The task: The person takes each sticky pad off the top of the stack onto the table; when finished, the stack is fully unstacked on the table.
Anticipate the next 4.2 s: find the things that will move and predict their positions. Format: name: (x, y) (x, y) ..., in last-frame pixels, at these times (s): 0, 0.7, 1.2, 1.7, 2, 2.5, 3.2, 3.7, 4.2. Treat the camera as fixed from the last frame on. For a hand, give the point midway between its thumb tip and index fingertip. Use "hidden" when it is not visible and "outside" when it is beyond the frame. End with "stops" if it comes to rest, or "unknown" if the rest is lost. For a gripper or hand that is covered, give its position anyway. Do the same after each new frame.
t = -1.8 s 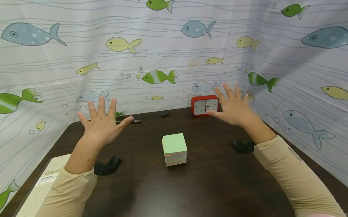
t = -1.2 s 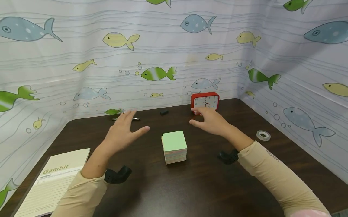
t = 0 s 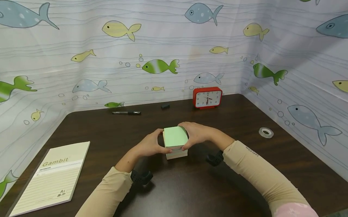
green sticky pad: (176, 136) (183, 131) (189, 131) (198, 132) (201, 134) (201, 139) (201, 143) stops
right hand: (177, 138) (183, 133) (190, 133) (199, 132) (202, 135) (201, 139) (191, 136) (177, 137) (175, 140)

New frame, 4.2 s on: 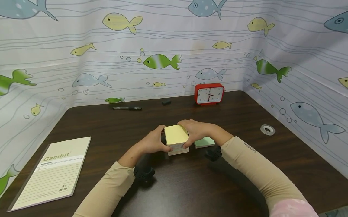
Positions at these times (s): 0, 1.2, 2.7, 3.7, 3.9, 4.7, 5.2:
yellow sticky pad: (176, 134) (195, 131) (232, 134) (236, 140) stops
right hand: (177, 137) (195, 132) (225, 132) (222, 128) (218, 128) (192, 133) (176, 136)

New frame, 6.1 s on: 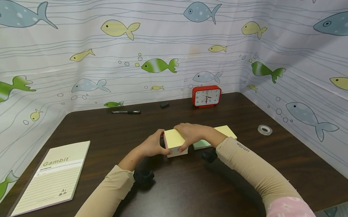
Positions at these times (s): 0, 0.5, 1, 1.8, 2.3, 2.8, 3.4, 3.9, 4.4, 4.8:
yellow sticky pad: (175, 138) (180, 136) (186, 135) (202, 130) (213, 130) (223, 129) (234, 127) (243, 129) stops
right hand: (173, 140) (179, 139) (185, 137) (201, 131) (212, 131) (224, 131) (237, 128) (247, 128) unknown

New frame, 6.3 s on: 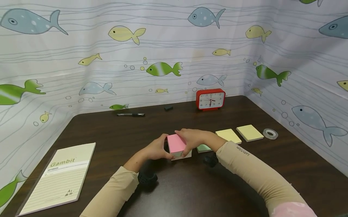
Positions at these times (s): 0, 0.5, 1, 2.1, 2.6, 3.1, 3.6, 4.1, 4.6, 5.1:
pink sticky pad: (177, 143) (179, 143) (185, 143) (190, 166) (184, 172) stops
pink sticky pad: hidden (173, 145) (173, 145) (173, 145) (173, 145) (173, 145) (173, 145) (174, 145) (177, 142) (186, 144)
right hand: (175, 144) (178, 146) (184, 146) (188, 169) (182, 175) (185, 163) (182, 143) (174, 147) (177, 145) (186, 147)

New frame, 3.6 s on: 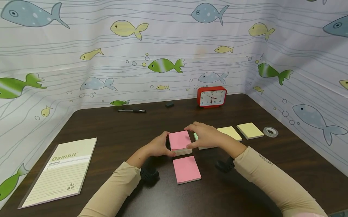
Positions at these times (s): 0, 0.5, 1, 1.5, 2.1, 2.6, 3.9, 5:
pink sticky pad: (180, 140) (177, 141) (179, 139) (188, 141) (200, 149) (208, 157) (214, 163) (214, 163)
right hand: (183, 140) (175, 144) (178, 142) (188, 144) (200, 152) (207, 161) (203, 156) (183, 142)

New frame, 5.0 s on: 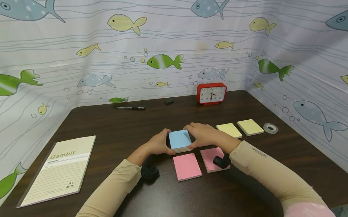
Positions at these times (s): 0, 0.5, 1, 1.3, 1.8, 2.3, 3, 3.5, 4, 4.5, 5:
blue sticky pad: (180, 139) (180, 139) (179, 141) (179, 141) (179, 141) (183, 139) (192, 142) (204, 143) (213, 145) (224, 148) (233, 150)
right hand: (183, 140) (176, 141) (175, 142) (175, 142) (176, 142) (179, 141) (187, 143) (198, 143) (208, 145) (219, 149) (230, 151)

